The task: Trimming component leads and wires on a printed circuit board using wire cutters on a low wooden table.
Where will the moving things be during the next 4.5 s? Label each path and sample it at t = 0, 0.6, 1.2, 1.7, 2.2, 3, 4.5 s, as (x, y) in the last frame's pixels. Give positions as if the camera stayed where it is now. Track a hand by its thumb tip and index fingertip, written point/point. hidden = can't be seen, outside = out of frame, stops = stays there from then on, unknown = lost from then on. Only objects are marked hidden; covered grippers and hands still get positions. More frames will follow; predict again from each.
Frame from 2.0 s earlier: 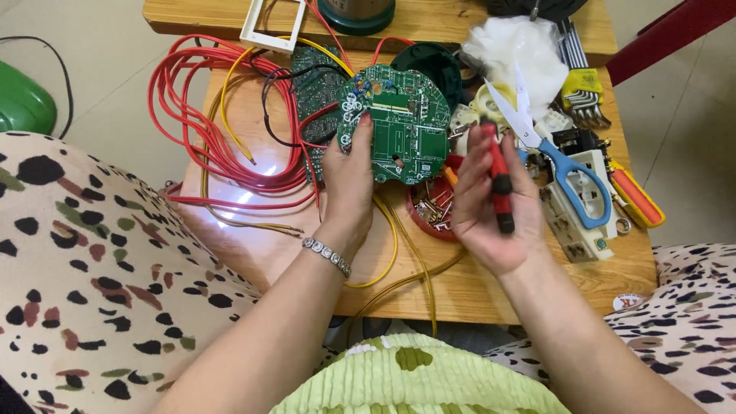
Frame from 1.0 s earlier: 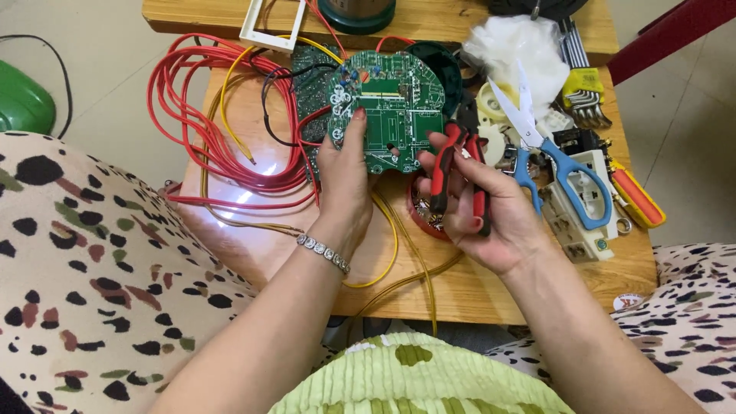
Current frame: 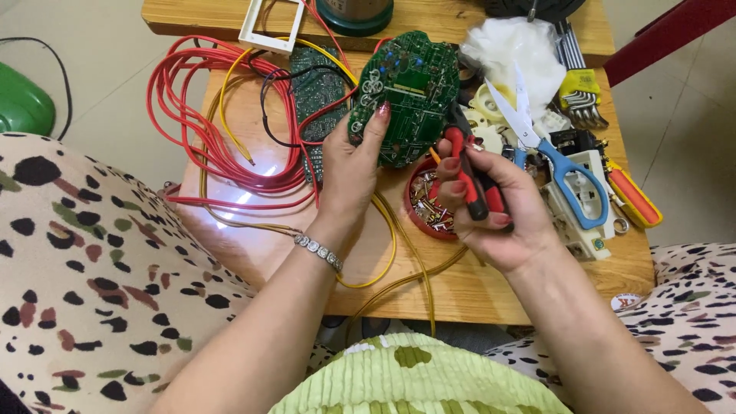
round green circuit board: (406, 98) (379, 97) (383, 101) (389, 85) (383, 74) (389, 68) (387, 64)
red and black pliers: (467, 156) (455, 164) (420, 191) (415, 193) (413, 191) (416, 197) (427, 194)
left hand: (384, 110)/(391, 127) (349, 91)/(356, 105) (328, 79)/(334, 88) (374, 90)/(353, 69) (369, 98)/(338, 80) (363, 92)/(364, 87) (366, 88)/(370, 88)
right hand: (474, 146)/(446, 142) (451, 168)/(426, 158) (419, 196)/(396, 192) (413, 201)/(392, 199) (411, 202)/(388, 193) (419, 199)/(388, 193) (435, 187)/(402, 183)

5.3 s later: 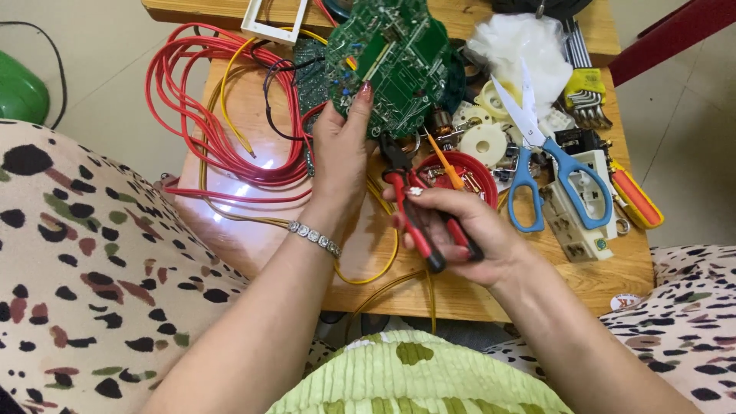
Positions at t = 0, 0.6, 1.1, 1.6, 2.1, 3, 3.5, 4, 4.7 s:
round green circuit board: (389, 66) (350, 64) (359, 60) (358, 68) (357, 66) (383, 68) (365, 73) (374, 86) (384, 81)
red and black pliers: (416, 195) (402, 202) (411, 187) (424, 180) (426, 181) (468, 168) (426, 179) (424, 177) (422, 183)
left hand: (364, 95)/(370, 95) (330, 88)/(342, 89) (366, 98)/(353, 85) (389, 92)/(355, 102) (375, 89)/(351, 98) (376, 95)/(374, 100) (375, 104)/(386, 114) (381, 107)/(353, 124) (384, 105)/(360, 116)
right hand: (416, 188)/(400, 201) (399, 216)/(395, 218) (404, 197)/(392, 191) (408, 188)/(404, 176) (417, 185)/(399, 182) (487, 147)/(478, 160) (425, 185)/(392, 181) (423, 176)/(389, 172) (428, 174)/(383, 186)

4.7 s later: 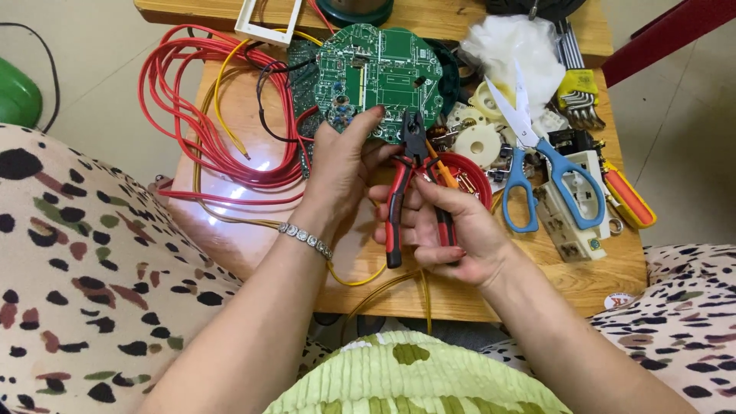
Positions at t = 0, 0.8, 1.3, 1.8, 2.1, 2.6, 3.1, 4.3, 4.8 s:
round green circuit board: (378, 83) (386, 85) (382, 86) (388, 86) (386, 81) (379, 65) (390, 68) (392, 74) (378, 79)
red and black pliers: (417, 184) (423, 186) (415, 183) (421, 188) (419, 188) (417, 180) (429, 178) (429, 177) (427, 172)
left hand: (378, 107)/(355, 118) (388, 101)/(372, 110) (381, 115)/(380, 144) (380, 111)/(380, 123) (377, 105)/(380, 112) (373, 96)/(374, 100) (377, 100)/(379, 103) (387, 105)/(382, 128) (381, 105)/(375, 135)
right hand: (423, 175)/(379, 187) (423, 167)/(392, 192) (423, 168)/(377, 175) (422, 170)/(396, 189) (416, 177)/(392, 194) (413, 174)/(390, 196) (430, 165)/(401, 186) (430, 165)/(401, 178) (428, 156)/(388, 168)

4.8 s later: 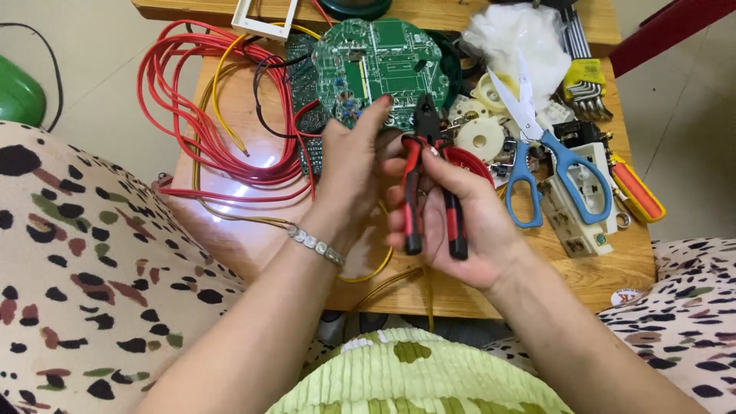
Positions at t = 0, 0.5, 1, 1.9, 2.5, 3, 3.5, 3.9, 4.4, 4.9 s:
round green circuit board: (381, 75) (380, 72) (352, 57) (377, 78) (384, 94) (397, 88) (388, 77) (378, 92) (381, 93) (377, 83)
red and black pliers: (430, 170) (431, 168) (430, 175) (455, 163) (457, 160) (481, 160) (458, 158) (460, 155) (500, 152) (478, 151)
left hand: (384, 102)/(377, 132) (372, 96)/(370, 117) (364, 84)/(360, 111) (388, 118)/(403, 130) (399, 133)/(417, 152) (416, 144)/(430, 149) (405, 134)/(414, 143) (402, 119)/(399, 123) (387, 119)/(398, 114) (392, 119)/(401, 121)
right hand: (431, 154)/(390, 166) (440, 157)/(375, 168) (439, 163)/(377, 168) (468, 142)/(409, 136) (466, 141)/(414, 147) (501, 130)/(451, 115) (457, 154)/(427, 168) (439, 162)/(445, 178) (518, 119)/(467, 110) (483, 143)/(428, 146)

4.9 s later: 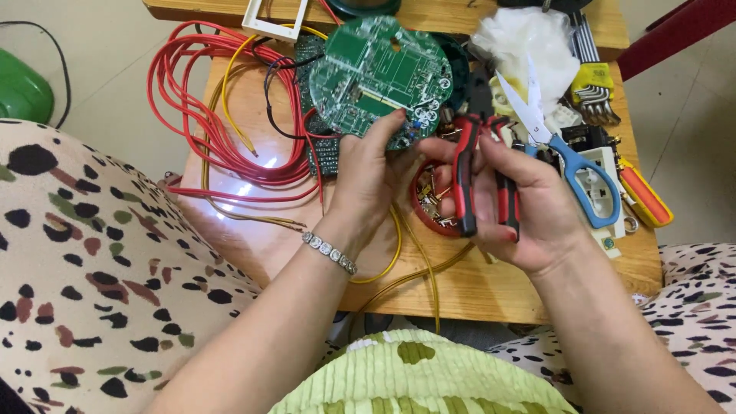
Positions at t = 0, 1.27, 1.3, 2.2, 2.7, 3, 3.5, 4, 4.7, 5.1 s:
round green circuit board: (381, 80) (388, 75) (388, 74) (371, 71) (367, 72) (365, 73) (380, 85) (357, 73) (364, 74) (382, 86)
red and black pliers: (483, 149) (460, 169) (460, 169) (446, 193) (427, 193) (430, 184) (424, 167) (464, 172) (435, 176) (440, 172)
left hand: (396, 116)/(405, 119) (381, 112)/(377, 112) (381, 111)/(378, 111) (360, 89)/(363, 100) (363, 85)/(360, 106) (354, 80)/(354, 89) (365, 89)/(367, 106) (342, 78)/(346, 80) (349, 86)/(358, 104) (367, 99)/(373, 121)
right hand: (488, 141)/(432, 144) (473, 142)/(410, 141) (473, 142)/(410, 142) (452, 175)/(391, 179) (420, 190)/(398, 202) (414, 191)/(403, 202) (411, 193)/(409, 204) (464, 155)/(430, 144) (438, 171)/(387, 164) (446, 165)/(397, 159)

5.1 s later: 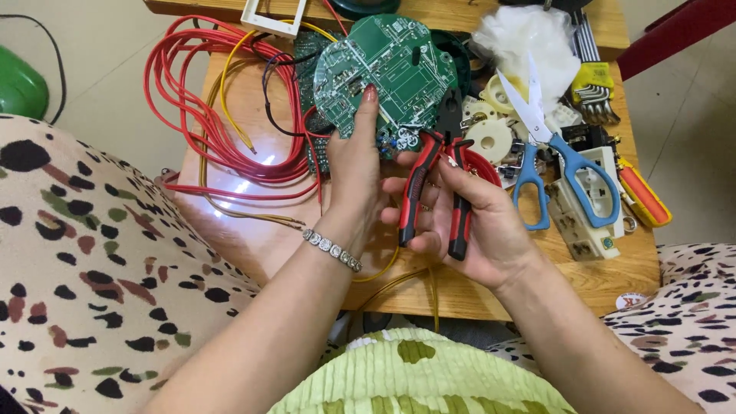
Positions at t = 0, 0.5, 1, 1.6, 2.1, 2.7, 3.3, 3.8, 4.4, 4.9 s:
round green circuit board: (384, 83) (382, 87) (387, 83) (391, 92) (389, 90) (378, 71) (364, 69) (368, 67) (389, 75) (386, 69)
red and black pliers: (442, 170) (441, 167) (440, 167) (445, 163) (437, 165) (440, 165) (452, 183) (444, 179) (444, 165) (444, 163)
left hand: (369, 96)/(375, 118) (364, 100)/(382, 123) (366, 98)/(385, 126) (378, 109)/(397, 130) (372, 112)/(402, 141) (359, 87)/(374, 91) (348, 74)/(350, 80) (357, 72)/(353, 84) (367, 91)/(371, 113) (369, 98)/(373, 130)
right hand: (448, 163)/(399, 157) (453, 156)/(401, 154) (447, 160)/(398, 142) (455, 154)/(408, 144) (447, 154)/(391, 150) (442, 166)/(397, 158) (464, 192)/(419, 201) (444, 185)/(408, 190) (441, 168)/(404, 171) (451, 158)/(406, 162)

